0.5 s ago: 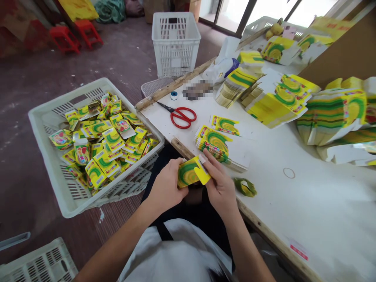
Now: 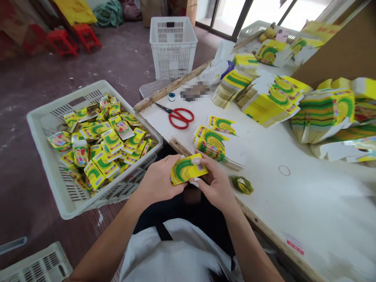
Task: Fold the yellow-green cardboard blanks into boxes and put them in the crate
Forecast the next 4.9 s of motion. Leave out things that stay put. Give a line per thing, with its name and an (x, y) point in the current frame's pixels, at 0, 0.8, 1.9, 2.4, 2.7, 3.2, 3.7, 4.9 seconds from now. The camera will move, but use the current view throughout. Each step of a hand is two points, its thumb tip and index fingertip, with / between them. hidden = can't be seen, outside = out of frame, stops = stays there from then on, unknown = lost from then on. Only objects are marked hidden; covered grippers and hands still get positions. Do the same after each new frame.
yellow-green cardboard box: (187, 169) (132, 136) stops
yellow-green cardboard box: hidden (219, 138) (164, 164) (185, 163) (180, 169) (190, 180) (182, 171) (122, 121)
left hand: (186, 183)/(188, 163) (180, 163)/(177, 159) (153, 153)/(174, 155) (155, 153)/(166, 152) (188, 191)/(184, 160) (187, 191)/(190, 170) (180, 182)/(178, 164) (176, 164)/(180, 153)
right hand: (191, 178)/(192, 161) (224, 153)/(228, 149) (170, 189)/(178, 174) unknown

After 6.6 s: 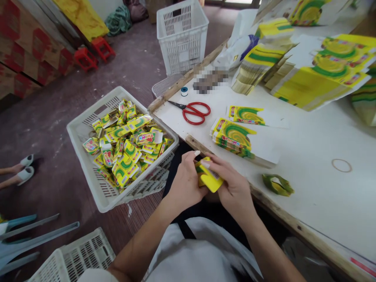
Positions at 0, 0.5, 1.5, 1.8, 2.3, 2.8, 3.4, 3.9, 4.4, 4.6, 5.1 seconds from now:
yellow-green cardboard box: (209, 175) (206, 175) (133, 122) stops
yellow-green cardboard box: hidden hidden (229, 142) (198, 160) (188, 164) (190, 170) (202, 158) (204, 165) (222, 177) (218, 176) (207, 170)
left hand: (205, 182)/(200, 154) (204, 189)/(203, 166) (210, 176)/(202, 156) (192, 155)/(207, 148) (172, 150)/(192, 153) (184, 157)/(181, 153) (185, 152)/(181, 145) (213, 194)/(201, 149) (218, 192)/(216, 163) (217, 189)/(218, 162) (206, 179)/(203, 159)
right hand: (219, 176)/(201, 162) (216, 184)/(205, 177) (230, 158)/(239, 145) (209, 173)/(210, 161) (196, 186)/(202, 167) (206, 180)/(198, 172) (227, 166)/(213, 162) (229, 165)/(209, 163) (218, 168)/(220, 143) (218, 164)/(211, 150) (217, 174)/(201, 159)

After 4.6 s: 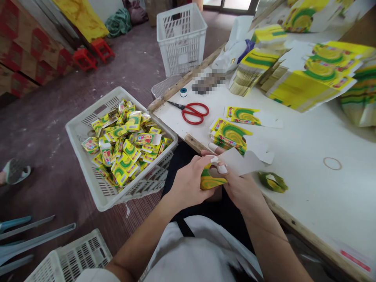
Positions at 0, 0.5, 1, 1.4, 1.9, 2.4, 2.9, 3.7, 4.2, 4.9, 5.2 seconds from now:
yellow-green cardboard box: (216, 172) (204, 167) (205, 167) (176, 158) (139, 147) stops
yellow-green cardboard box: hidden hidden hidden (230, 133) (237, 133) (189, 159) (206, 156) (206, 172) (200, 168) (144, 140) hidden
left hand: (215, 185)/(215, 159) (204, 176)/(201, 157) (204, 179)/(203, 152) (171, 144)/(134, 132) (203, 165)/(187, 145) (183, 158)/(192, 148) (164, 164)/(164, 135) (208, 183)/(206, 158) (201, 181)/(196, 161) (144, 145)/(152, 144) (166, 146)/(169, 149)
right hand: (215, 161)/(208, 148) (214, 171)/(199, 156) (208, 178)/(201, 171) (242, 149)/(244, 134) (232, 153)/(253, 133) (197, 176)/(197, 162) (227, 162)/(210, 159) (204, 173)/(200, 151) (208, 173)/(194, 165) (230, 152)/(240, 131) (240, 150)/(244, 137)

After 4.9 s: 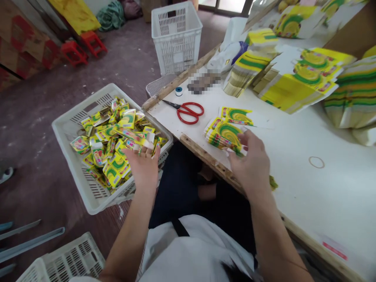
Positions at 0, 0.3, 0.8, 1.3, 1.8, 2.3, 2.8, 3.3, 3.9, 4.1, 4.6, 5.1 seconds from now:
yellow-green cardboard box: (228, 135) (228, 135) (186, 160) (191, 162) (177, 162) (190, 163) (200, 169) (203, 174) (205, 167) (197, 167) (196, 169) (158, 167)
left hand: (138, 145)/(147, 144) (161, 146)/(164, 149) (163, 146)/(189, 141) (193, 162)/(205, 157) (169, 148)/(187, 152) (180, 152)/(184, 154) (207, 186)/(201, 161) (207, 185)/(200, 156) (201, 180)/(197, 158) (197, 180)/(194, 160) (197, 183)/(197, 161) (141, 144)/(160, 140)
right hand: (225, 152)/(234, 131) (234, 150)/(238, 137) (197, 175)/(207, 157) (198, 172)/(210, 156) (186, 187)/(195, 155) (204, 171)/(199, 169) (207, 170)/(207, 150) (201, 166)/(194, 152) (212, 167)/(203, 149) (207, 172)/(193, 161) (203, 177)/(191, 162) (246, 163)/(248, 149)

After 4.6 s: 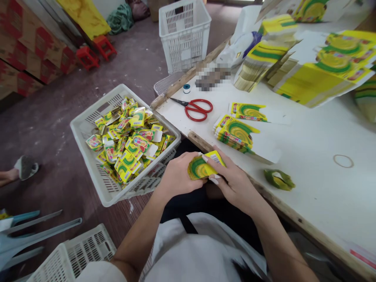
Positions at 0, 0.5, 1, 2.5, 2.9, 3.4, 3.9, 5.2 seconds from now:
yellow-green cardboard box: (204, 165) (167, 163) (128, 160) stops
yellow-green cardboard box: hidden (240, 132) (218, 137) (213, 138) (220, 133) (187, 154) (182, 153) (191, 156)
left hand: (204, 180)/(205, 158) (149, 141)/(168, 137) (204, 156)/(199, 148) (209, 159)/(205, 154) (209, 162)/(205, 153) (189, 147)/(201, 147) (168, 143)/(187, 138) (178, 153)/(192, 147)
right hand: (211, 174)/(199, 158) (257, 160)/(259, 147) (244, 160)/(241, 149) (231, 148)/(228, 141) (230, 152)/(229, 145) (203, 168)/(202, 164) (197, 174)/(199, 163) (199, 170)/(201, 159)

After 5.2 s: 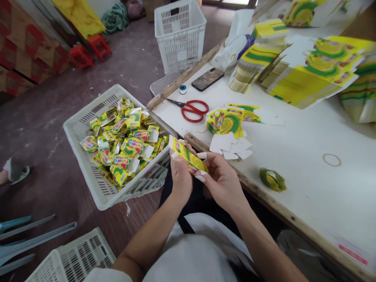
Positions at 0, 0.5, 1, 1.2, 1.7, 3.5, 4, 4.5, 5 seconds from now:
yellow-green cardboard box: (188, 157) (196, 155) (213, 147) (203, 155) (209, 161) (213, 166) (212, 167) (211, 168) (206, 171)
left hand: (174, 154)/(189, 148) (183, 147)/(189, 156) (153, 153)/(153, 136) (216, 184)/(202, 143) (217, 178)/(201, 146) (215, 181)/(208, 148) (215, 181)/(208, 150) (212, 182)/(211, 153) (217, 182)/(220, 167)
right hand: (196, 171)/(197, 160) (206, 163)/(199, 163) (239, 156)/(220, 147) (208, 167)/(195, 169) (220, 155)/(206, 149) unknown

